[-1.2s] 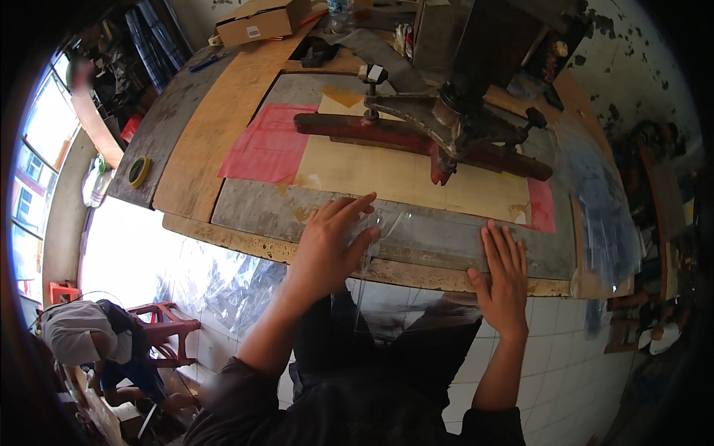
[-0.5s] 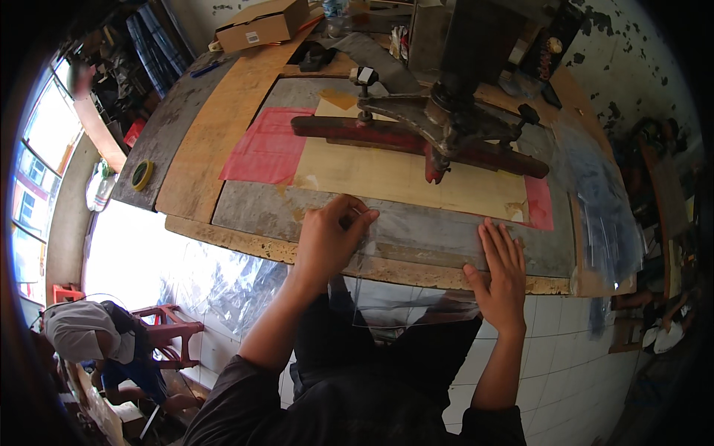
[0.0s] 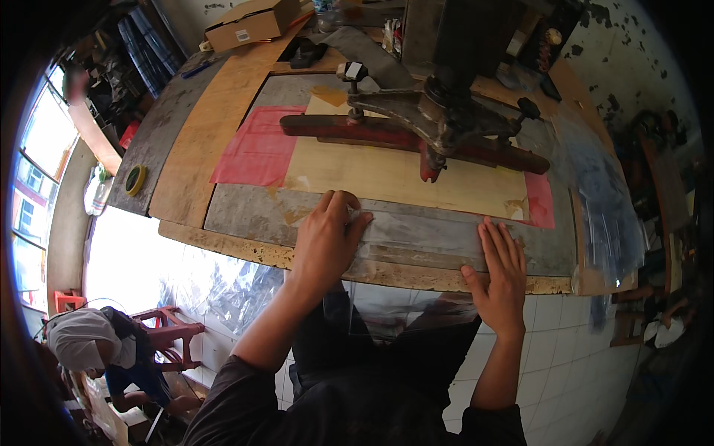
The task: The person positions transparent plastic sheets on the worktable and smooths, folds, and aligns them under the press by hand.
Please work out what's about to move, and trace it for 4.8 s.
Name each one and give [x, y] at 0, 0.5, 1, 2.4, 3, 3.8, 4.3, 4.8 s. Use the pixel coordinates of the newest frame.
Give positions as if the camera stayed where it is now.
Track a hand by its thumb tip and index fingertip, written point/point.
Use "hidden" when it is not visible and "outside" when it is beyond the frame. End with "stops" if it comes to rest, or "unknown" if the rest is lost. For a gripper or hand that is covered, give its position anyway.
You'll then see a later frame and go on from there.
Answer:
transparent plastic sheet: [415, 272] [415, 271] [416, 273] [422, 274] [418, 275] [418, 273] [418, 269] [436, 266]
left hand: [370, 217]/[356, 212] [379, 255]/[365, 228] [406, 293]/[365, 234] [432, 292]/[409, 232] [413, 283]/[405, 231] [354, 235]/[348, 199] [344, 233]/[336, 226] [359, 251]/[352, 233]

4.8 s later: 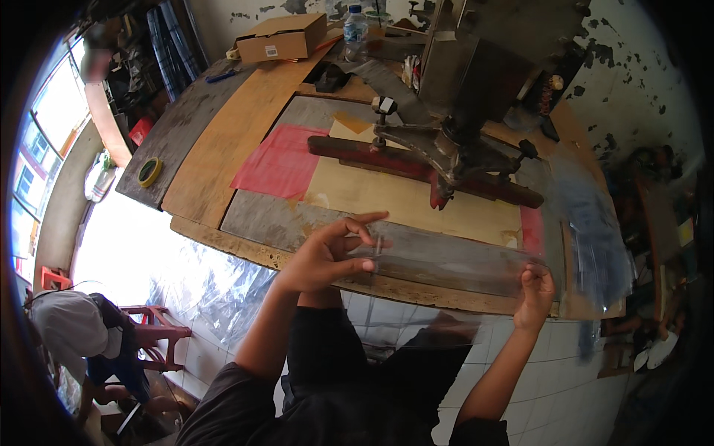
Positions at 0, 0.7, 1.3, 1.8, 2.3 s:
transparent plastic sheet: [437, 285] [436, 292] [429, 280] [429, 280] [424, 277]
left hand: [371, 265]/[366, 248] [367, 266]/[373, 257] [364, 244]/[367, 249] stops

